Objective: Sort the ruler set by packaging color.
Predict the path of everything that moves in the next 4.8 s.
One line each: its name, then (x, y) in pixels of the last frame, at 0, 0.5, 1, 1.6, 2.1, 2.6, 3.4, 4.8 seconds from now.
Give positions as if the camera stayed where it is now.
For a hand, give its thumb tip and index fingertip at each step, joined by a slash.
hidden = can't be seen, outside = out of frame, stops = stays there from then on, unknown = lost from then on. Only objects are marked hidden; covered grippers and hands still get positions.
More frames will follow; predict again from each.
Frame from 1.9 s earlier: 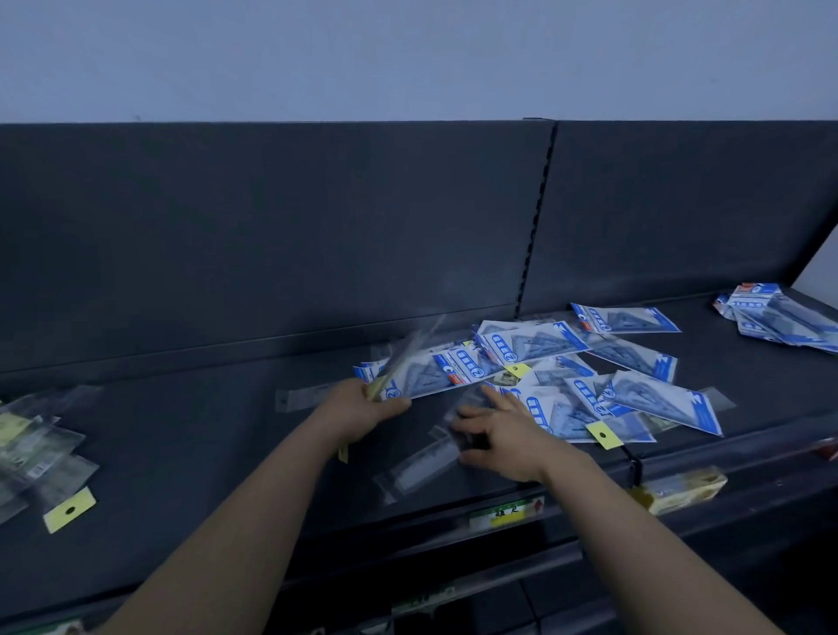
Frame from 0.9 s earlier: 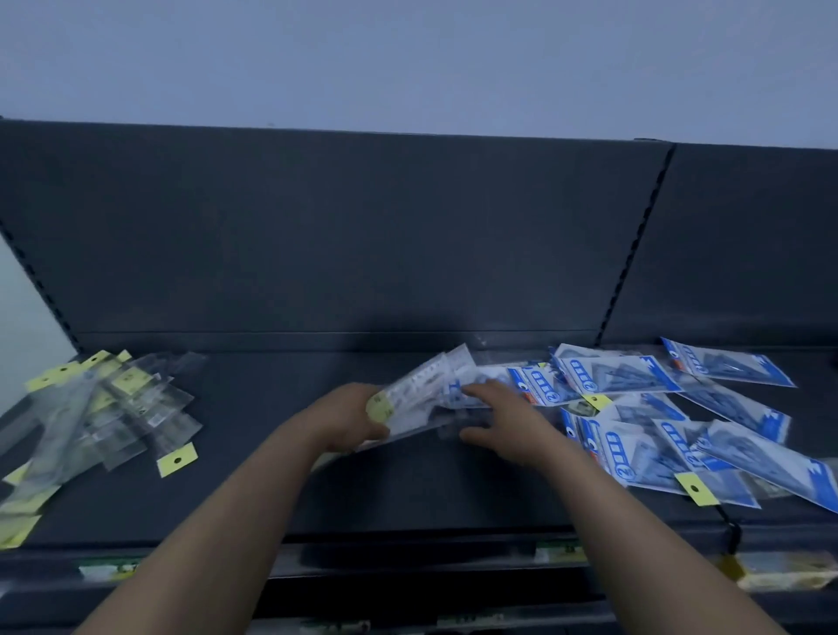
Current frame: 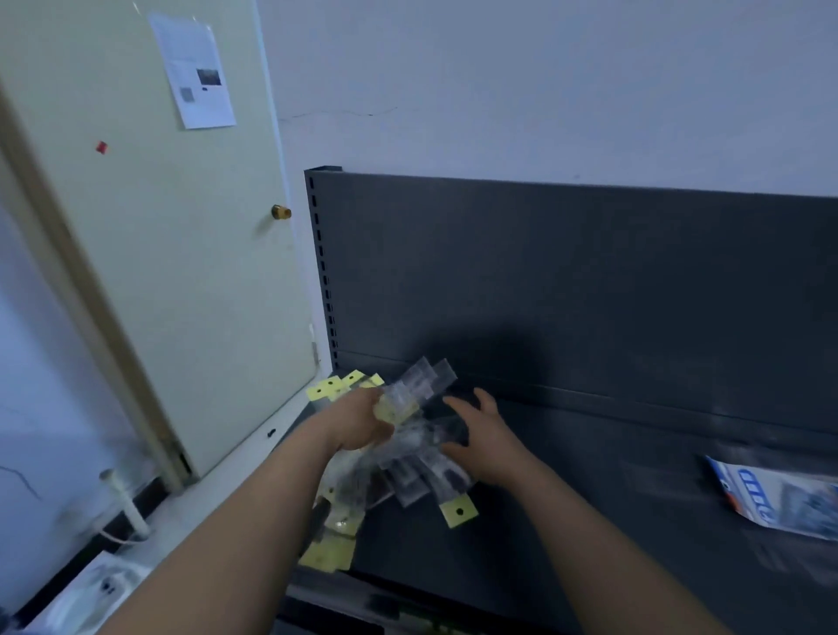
bunch of blue set-square packs: (788, 500) (788, 500) (788, 500) outside outside (830, 484) (766, 474) (690, 425)
left hand: (392, 423)/(384, 393) (405, 408)/(394, 379) (645, 450)/(629, 422) (781, 484)/(765, 465) outside outside (802, 428)/(785, 434) (692, 422)/(695, 396)
right hand: (439, 443)/(445, 391) (436, 439)/(453, 403) (696, 489)/(711, 464) outside outside outside outside outside/(812, 516)

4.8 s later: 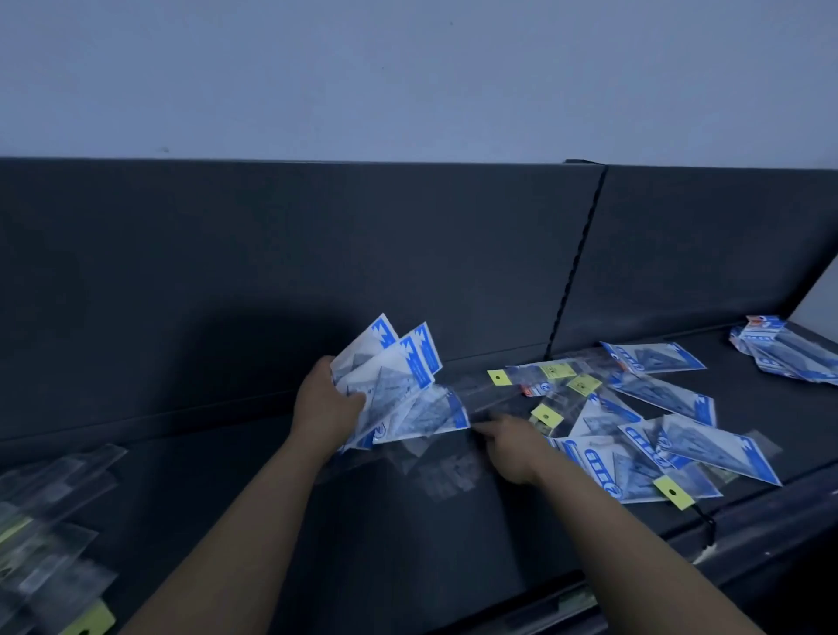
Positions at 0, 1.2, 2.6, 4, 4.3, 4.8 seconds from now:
bunch of blue set-square packs: (390, 384) (410, 333) outside (812, 358) stops
bunch of blue set-square packs: (668, 439) (668, 439) (668, 439) (668, 439) (668, 439) (675, 412)
left hand: (357, 393)/(354, 368) (389, 364)/(392, 331) (834, 384)/(821, 360) (812, 354)/(773, 337) (728, 338)/(691, 327) (669, 401)/(622, 374)
right hand: (490, 442)/(469, 427) (469, 380)/(466, 372) outside (819, 346)/(805, 327) (737, 342)/(718, 326) (673, 372)/(661, 354)

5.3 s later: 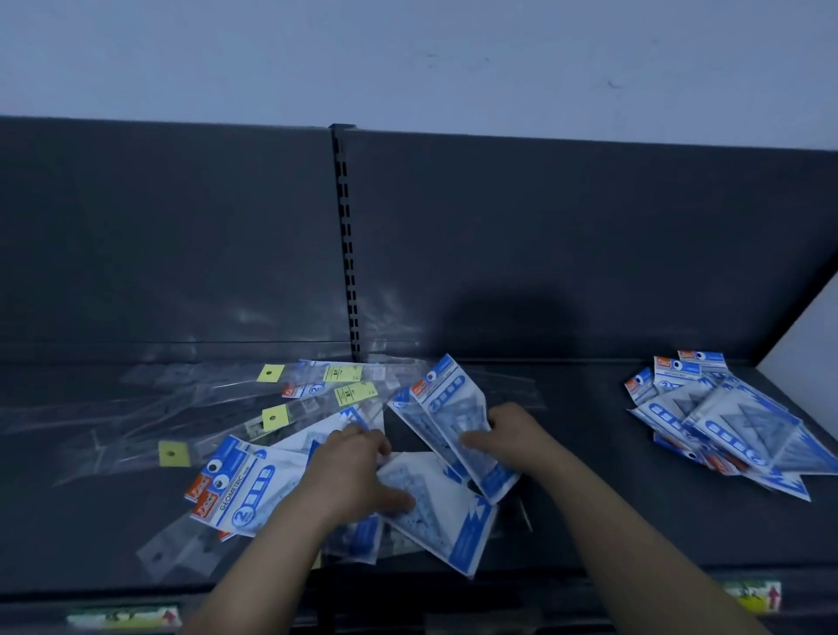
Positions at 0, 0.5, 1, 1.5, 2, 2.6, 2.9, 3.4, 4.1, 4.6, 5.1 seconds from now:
bunch of blue set-square packs: (419, 471) (409, 472) (392, 415) (384, 444) (323, 449) (306, 425) (285, 417) (264, 364) (341, 338) (672, 308) (787, 376)
left hand: (414, 497)/(392, 446) (412, 498)/(391, 469) (317, 412)/(315, 406) (338, 466)/(317, 426) (237, 472)/(215, 473) (236, 428)/(223, 408) (233, 413)/(227, 380) (225, 373)/(225, 336) (316, 350)/(309, 308) (606, 306)/(611, 272) (695, 349)/(674, 330)
right hand: (463, 437)/(477, 447) (466, 454)/(476, 437) (466, 427)/(461, 405) (457, 459)/(457, 442) (393, 433)/(398, 415) (365, 427)/(360, 418) (334, 437)/(348, 396) (333, 385)/(344, 349) (393, 372)/(414, 338) (669, 357)/(697, 331) (780, 402)/(795, 392)

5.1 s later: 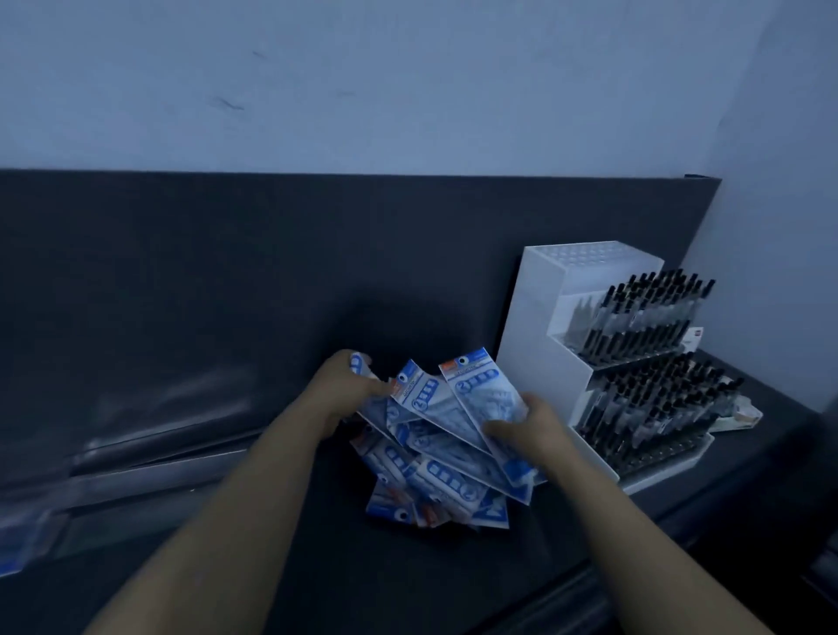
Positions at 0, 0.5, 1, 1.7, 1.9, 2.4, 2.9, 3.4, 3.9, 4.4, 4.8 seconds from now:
bunch of blue set-square packs: (452, 412) (465, 420) (450, 464) (232, 550) stops
left hand: (397, 388)/(380, 370) (346, 343)/(336, 322) (341, 423)/(293, 395) outside outside outside outside outside outside outside outside
right hand: (482, 423)/(498, 406) (485, 404)/(490, 402) (412, 402)/(413, 380) outside outside (18, 594)/(4, 549) outside outside outside/(3, 610) outside/(27, 537) (8, 626)/(29, 627)

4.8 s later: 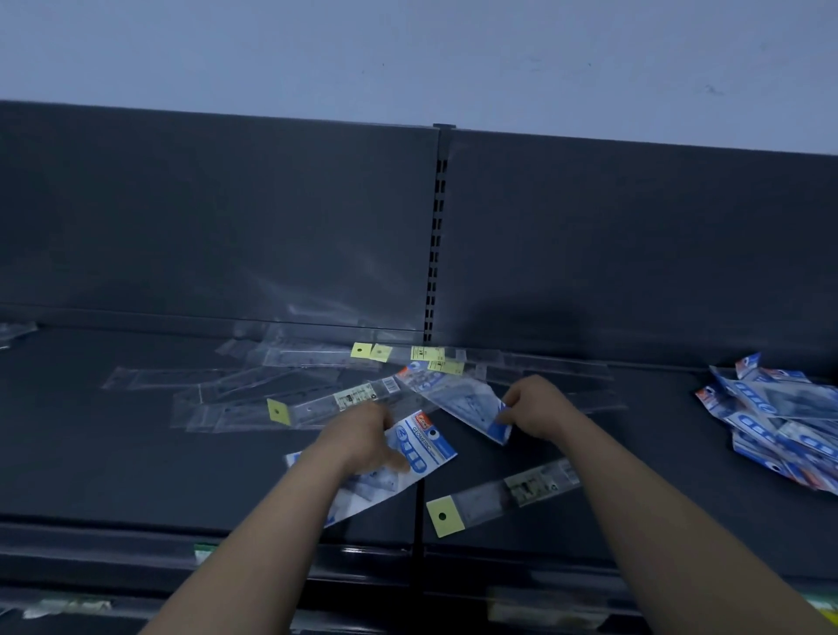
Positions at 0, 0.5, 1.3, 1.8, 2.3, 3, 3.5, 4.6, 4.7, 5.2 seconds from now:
blue set-square pack: (375, 467) (461, 368) (793, 372) (789, 413) (782, 407) stops
blue set-square pack: (458, 399) (537, 360) outside hidden hidden hidden hidden hidden hidden hidden
bunch of clear rulers with yellow tags: (360, 393) (360, 393) hidden hidden (486, 483) (391, 409) (407, 411) (409, 384) (397, 380) (354, 390)
bunch of rulers in clear sleeves: (570, 380) (570, 380) (570, 380) (570, 380) (570, 380) (509, 386) (535, 375) (519, 371) (519, 365) (463, 380)
left hand: (408, 465)/(393, 435) (451, 350)/(467, 344) (788, 358)/(773, 321) (759, 387)/(729, 347) (529, 495)/(504, 458) (409, 410)/(408, 410) (414, 424)/(395, 402) (415, 397)/(404, 380) (400, 386)/(395, 368) (351, 399)/(346, 389)
right hand: (501, 420)/(512, 425) (593, 354)/(582, 316) outside (826, 393)/(836, 358) (601, 403)/(589, 362) (532, 412)/(542, 398) (555, 392)/(567, 396) (515, 383)/(516, 373) (512, 375)/(513, 372) (472, 405)/(474, 392)

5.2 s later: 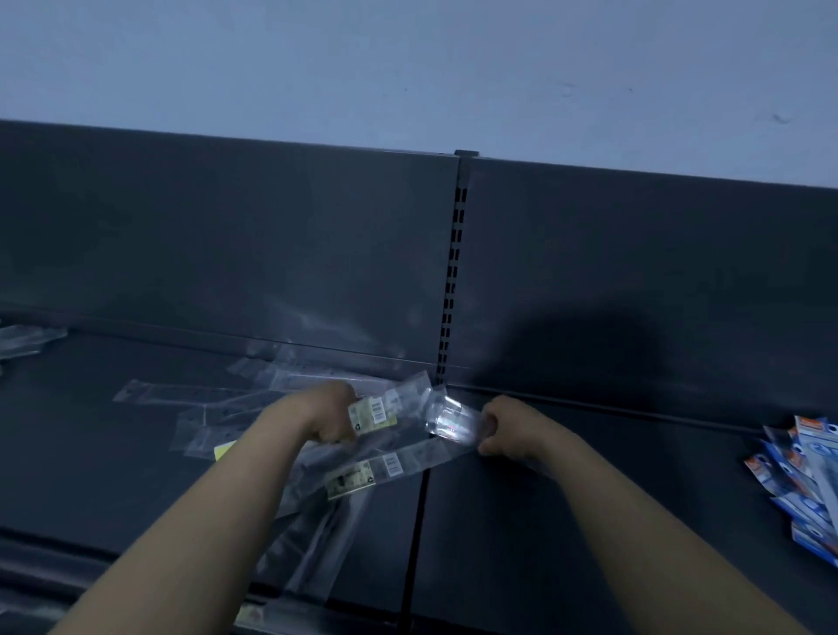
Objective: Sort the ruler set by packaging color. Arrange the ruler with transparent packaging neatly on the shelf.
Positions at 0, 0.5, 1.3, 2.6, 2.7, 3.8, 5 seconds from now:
bunch of clear rulers with yellow tags: (360, 419) (338, 434) (356, 471) (177, 393) (144, 384) outside outside
bunch of rulers in clear sleeves: (471, 424) (482, 435) (496, 436) (277, 404) (247, 396) outside outside
small pile of clear ruler sleeves: (236, 399) (236, 399) (236, 399) (236, 399) (236, 399) (236, 399) (281, 403)
left hand: (350, 435)/(347, 422) (336, 454)/(326, 417) (347, 485)/(333, 472) (204, 412)/(201, 383) (172, 400)/(174, 364) outside (243, 426)/(253, 376)
right hand: (480, 451)/(484, 438) (474, 454)/(487, 438) (478, 439)/(484, 435) (292, 397)/(290, 396) (265, 389)/(263, 386) outside/(38, 344) (273, 442)/(339, 369)

